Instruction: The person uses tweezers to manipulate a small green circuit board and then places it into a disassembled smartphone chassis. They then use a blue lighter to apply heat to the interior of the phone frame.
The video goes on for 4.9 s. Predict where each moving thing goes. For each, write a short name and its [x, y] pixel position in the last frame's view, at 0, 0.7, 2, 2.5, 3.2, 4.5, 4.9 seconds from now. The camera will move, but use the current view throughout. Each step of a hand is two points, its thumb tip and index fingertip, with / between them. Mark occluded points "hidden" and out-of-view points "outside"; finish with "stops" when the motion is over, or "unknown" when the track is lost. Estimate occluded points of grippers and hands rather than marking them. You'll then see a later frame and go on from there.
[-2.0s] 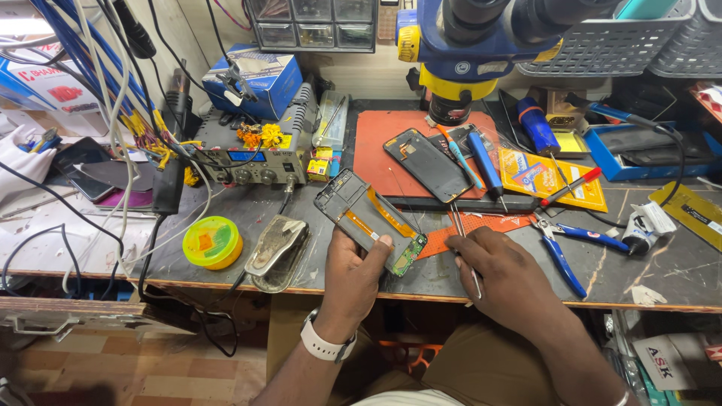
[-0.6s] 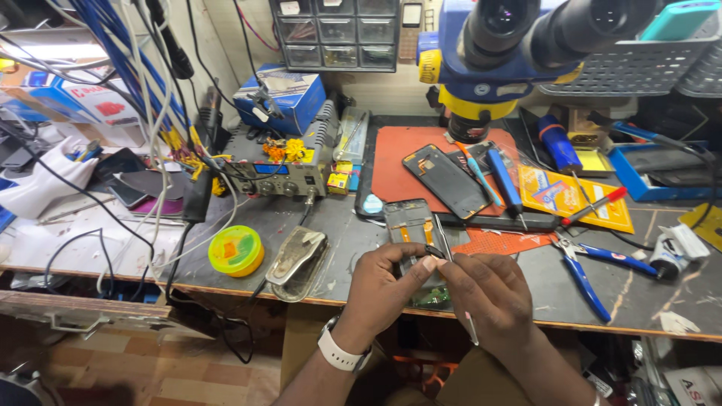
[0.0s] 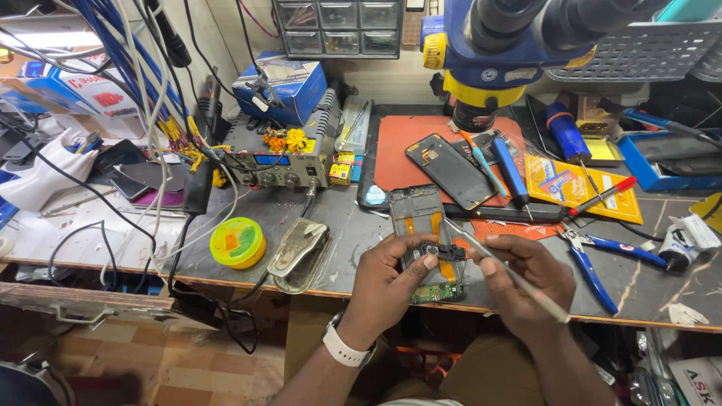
smartphone chassis with orange flex cables: [426, 242] [426, 242] [426, 242] [426, 242] [426, 242] [415, 230] [415, 227]
metal tweezers: [507, 271] [508, 262] [506, 272] [509, 264] [552, 269] [517, 274] [494, 257]
small black phone board cover: [443, 253] [440, 253] [441, 256] [441, 256] [432, 254] hidden [441, 281]
left hand: [434, 261]/[435, 240] [440, 263]/[438, 243] [438, 267]/[438, 247] [441, 267]/[439, 247] [430, 262]/[426, 244] [417, 273]/[423, 222] [414, 277]/[424, 222]
right hand: [487, 263]/[491, 244] [486, 269]/[482, 251] [484, 277]/[480, 263] [480, 273]/[475, 258] [522, 272]/[523, 261] [488, 287]/[483, 273] [462, 270]/[468, 263]

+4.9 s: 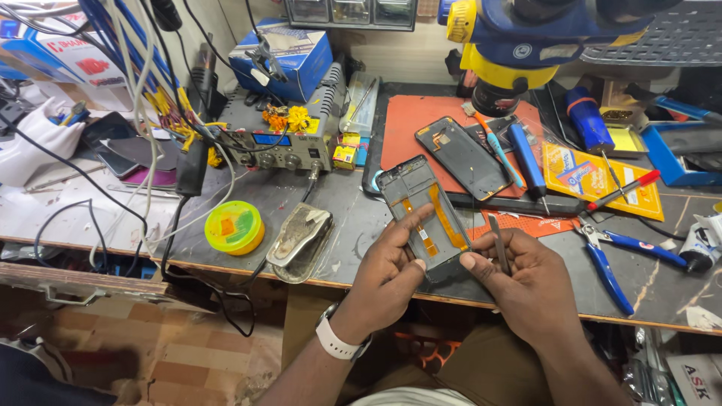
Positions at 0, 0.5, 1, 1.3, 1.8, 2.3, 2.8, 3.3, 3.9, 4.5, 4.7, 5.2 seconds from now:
smartphone chassis with orange flex cables: [424, 218] [422, 217] [422, 213] [451, 198] [452, 204] [440, 208] [401, 200] [405, 201] stops
metal tweezers: [500, 248] [483, 241] [500, 234] [527, 230] [494, 227] [514, 230] [537, 218] [527, 228] [520, 225] stops
small black phone board cover: [446, 272] [443, 270] [447, 265] [463, 254] [454, 256] [455, 255] [433, 243] stops
blue pen-shaped electric tool: [527, 160] [527, 160] [527, 160] [527, 160] [527, 160] [527, 160] [527, 160] [527, 160] [527, 160] [628, 182] [590, 236] [593, 245]
left hand: [418, 267]/[431, 210] [425, 270]/[429, 205] [426, 269]/[421, 199] [440, 258]/[429, 210] [437, 258]/[435, 240] [438, 259]/[434, 238] [414, 251]/[380, 193] stops
right hand: [468, 261]/[473, 254] [459, 261]/[467, 249] [472, 252]/[465, 243] [490, 247]/[482, 236] [459, 251]/[462, 240] [475, 254]/[465, 239] [550, 243]/[546, 223] [552, 243]/[568, 221] [535, 180]/[554, 166] [575, 200]/[580, 194] [549, 231]/[553, 228] [550, 239]/[555, 225]

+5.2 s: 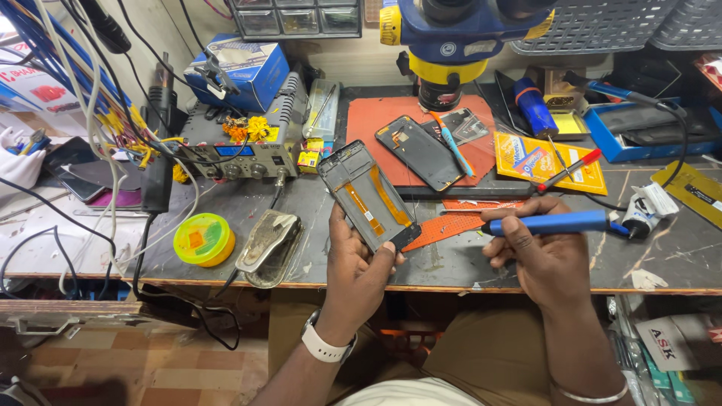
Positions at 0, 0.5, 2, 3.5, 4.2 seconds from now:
blue pen-shaped electric tool: [547, 223] [537, 210] [535, 210] [534, 224] [529, 224]
left hand: [387, 246]/[350, 191] [389, 246]/[350, 191] [392, 245]/[351, 183] [387, 251]/[343, 185] [390, 251]/[328, 191]
right hand: [512, 223]/[517, 209] [508, 218]/[510, 207] [514, 219]/[511, 208] [517, 239]/[523, 215] [513, 240]/[516, 219]

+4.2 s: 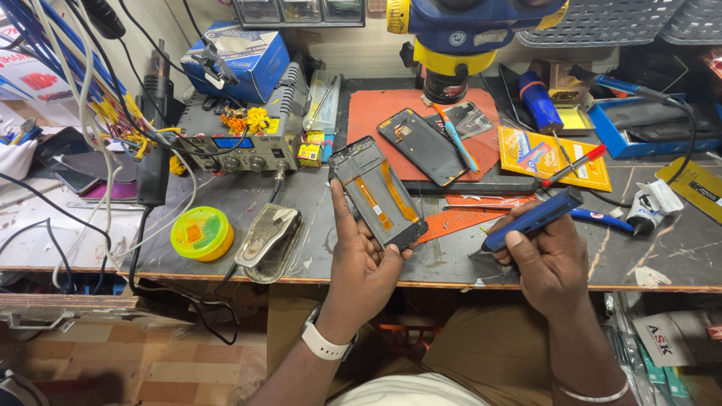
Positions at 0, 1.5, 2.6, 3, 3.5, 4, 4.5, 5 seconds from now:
blue pen-shaped electric tool: [532, 220] [460, 242] [454, 207] [543, 195] [510, 235] [489, 240] stops
left hand: [391, 246]/[329, 185] [391, 244]/[332, 182] [401, 251]/[344, 180] [398, 249]/[341, 180] [394, 248]/[397, 205] stops
right hand: [515, 236]/[518, 215] [467, 258]/[453, 234] [432, 238]/[449, 210] [519, 214]/[513, 200] [485, 243]/[485, 222] [468, 249]/[465, 227] stops

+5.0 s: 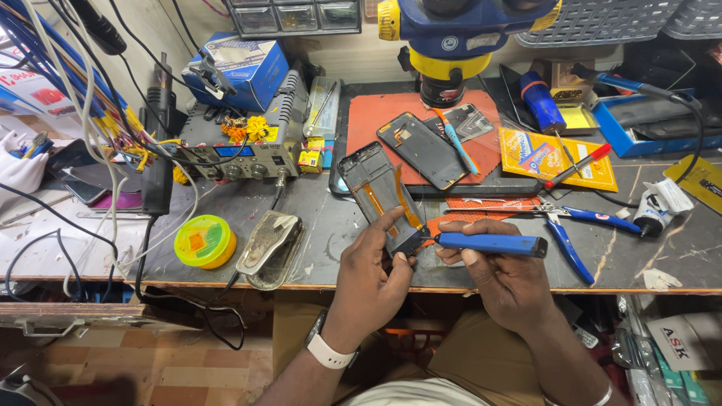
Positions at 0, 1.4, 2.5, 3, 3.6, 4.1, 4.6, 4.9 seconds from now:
blue pen-shaped electric tool: [492, 244] [492, 246] [520, 170] [461, 160] [433, 168] [476, 191] [439, 233] [445, 225]
right hand: [470, 253]/[465, 230] [470, 256]/[468, 231] [494, 179]/[493, 166] [462, 182]/[470, 169] [449, 182]/[436, 160] [465, 208]/[478, 177] [430, 242]/[442, 211] [431, 241]/[442, 210]

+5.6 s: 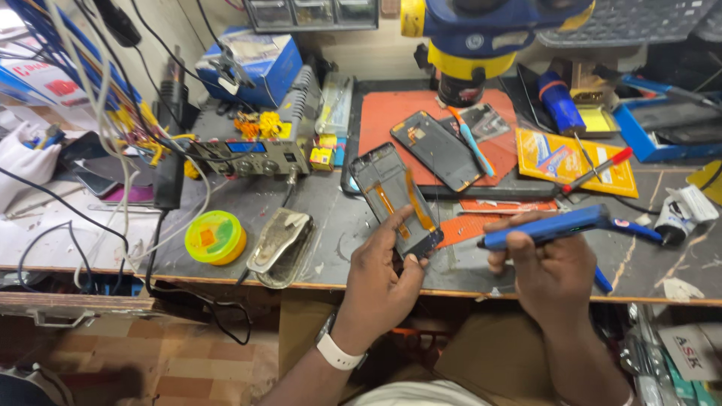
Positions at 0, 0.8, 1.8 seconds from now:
blue pen-shaped electric tool: [544, 229] [508, 243] [510, 243]
right hand: [509, 235]/[511, 221] [488, 254]/[484, 230] [490, 252]/[484, 230]

